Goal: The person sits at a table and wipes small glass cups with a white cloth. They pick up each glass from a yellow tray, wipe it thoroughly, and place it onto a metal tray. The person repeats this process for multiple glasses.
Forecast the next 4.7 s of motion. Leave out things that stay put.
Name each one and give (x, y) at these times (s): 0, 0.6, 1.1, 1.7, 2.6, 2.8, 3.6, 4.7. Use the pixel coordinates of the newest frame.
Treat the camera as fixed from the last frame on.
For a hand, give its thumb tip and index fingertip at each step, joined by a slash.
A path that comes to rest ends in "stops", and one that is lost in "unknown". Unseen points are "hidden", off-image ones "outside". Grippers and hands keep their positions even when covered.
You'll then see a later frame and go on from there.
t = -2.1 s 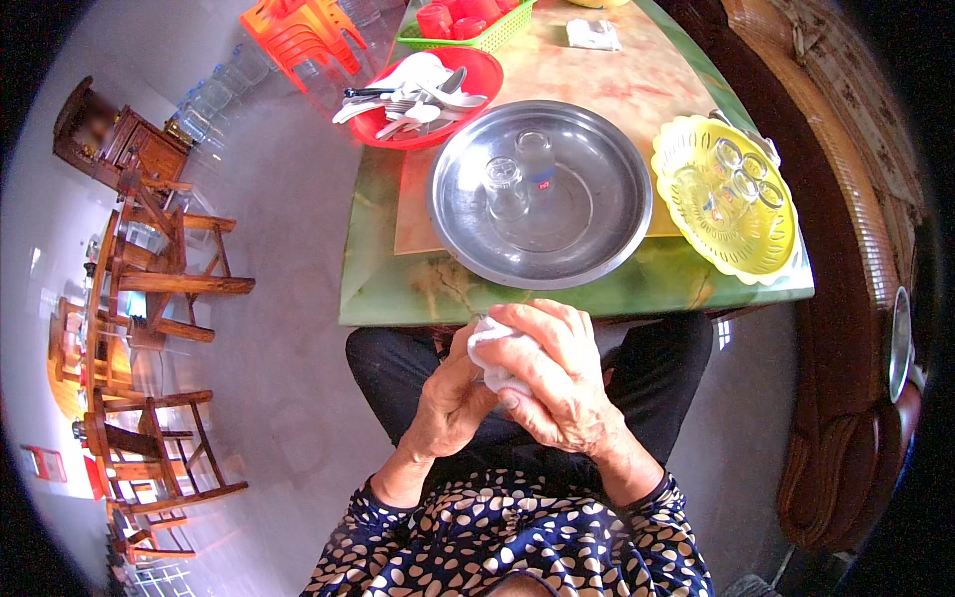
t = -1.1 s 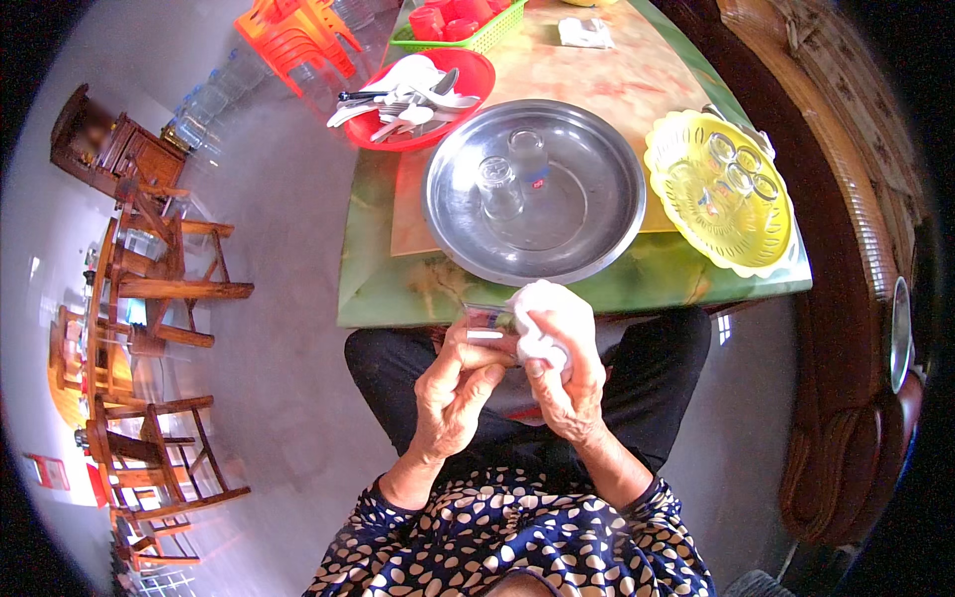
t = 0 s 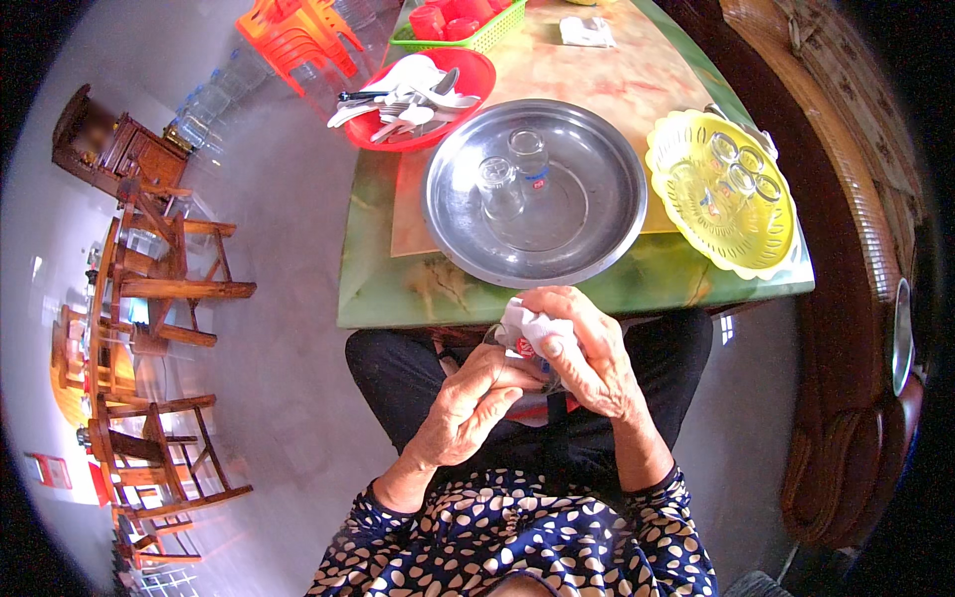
small clear glass with red and blue logo: (519, 352) (518, 375) (508, 344) (518, 360) (504, 350) (499, 343) (511, 334) (513, 360)
white cloth: (534, 331) (525, 370) (536, 344) (560, 347) (559, 325) (555, 327) (612, 304) (529, 381)
left hand: (523, 392)/(535, 381) (533, 419)/(544, 397) (506, 384)/(516, 379) (502, 394)/(518, 387) (464, 359)/(496, 375) (460, 355)/(488, 368) (472, 354)/(499, 357) (524, 403)/(533, 380)
right hand: (541, 346)/(533, 305) (532, 394)/(513, 340) (533, 377)/(531, 329) (589, 325)/(566, 301) (565, 324)/(587, 278) (558, 346)/(575, 286) (594, 306)/(622, 271) (523, 400)/(522, 359)

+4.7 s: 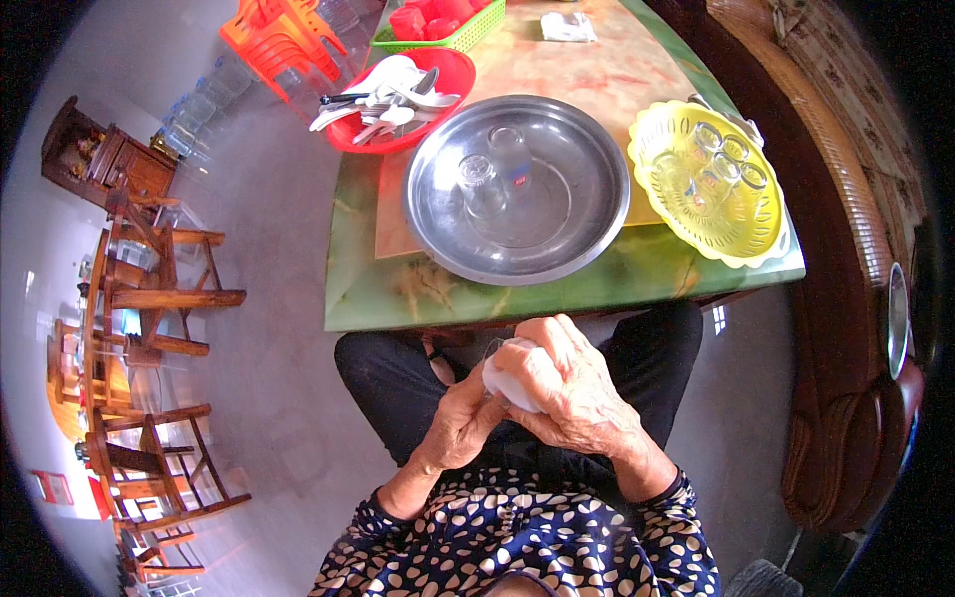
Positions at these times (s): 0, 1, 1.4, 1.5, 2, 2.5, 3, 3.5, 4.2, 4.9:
small clear glass with red and blue logo: (497, 358) (499, 322) (476, 311) (474, 313) (499, 326) (475, 362) (445, 338) (450, 339) (452, 337) (454, 350)
white cloth: (513, 379) (546, 330) (493, 347) (492, 355) (545, 360) (521, 377) (503, 393) (510, 363) (499, 354) (519, 384)
left hand: (510, 401)/(519, 378) (465, 358)/(497, 331) (457, 354)/(491, 326) (450, 352)/(486, 322) (444, 357)/(483, 352) (449, 376)/(453, 318) (390, 347)/(448, 306) (401, 338)/(460, 312) (440, 353)/(462, 311) (454, 369)/(464, 316)
right hand: (508, 398)/(504, 357) (572, 304)/(547, 275) (481, 372)/(494, 322) (476, 383)/(482, 339) (526, 370)/(544, 298) (485, 393)/(512, 335) (496, 394)/(499, 369) (504, 382)/(494, 345) (494, 375)/(480, 334) (512, 381)/(495, 364)

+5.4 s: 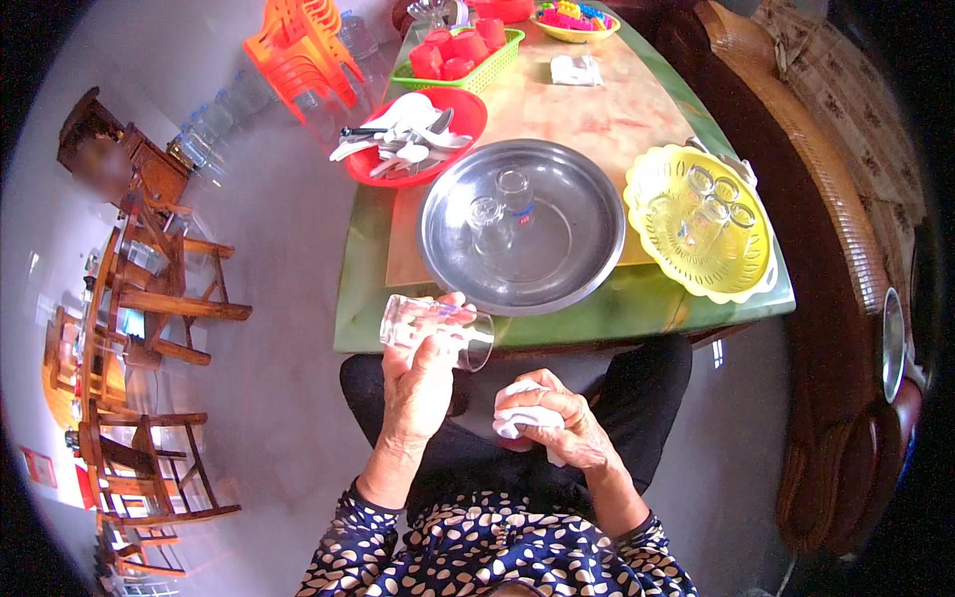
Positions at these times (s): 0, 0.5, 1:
small clear glass with red and blue logo: (437, 331) (506, 254) (524, 242)
white cloth: (525, 416) (549, 395) (555, 389)
left hand: (438, 336)/(430, 294) (532, 274)/(507, 233) (536, 262)/(522, 216)
right hand: (523, 434)/(504, 413) (544, 411)/(531, 393) (552, 403)/(539, 386)

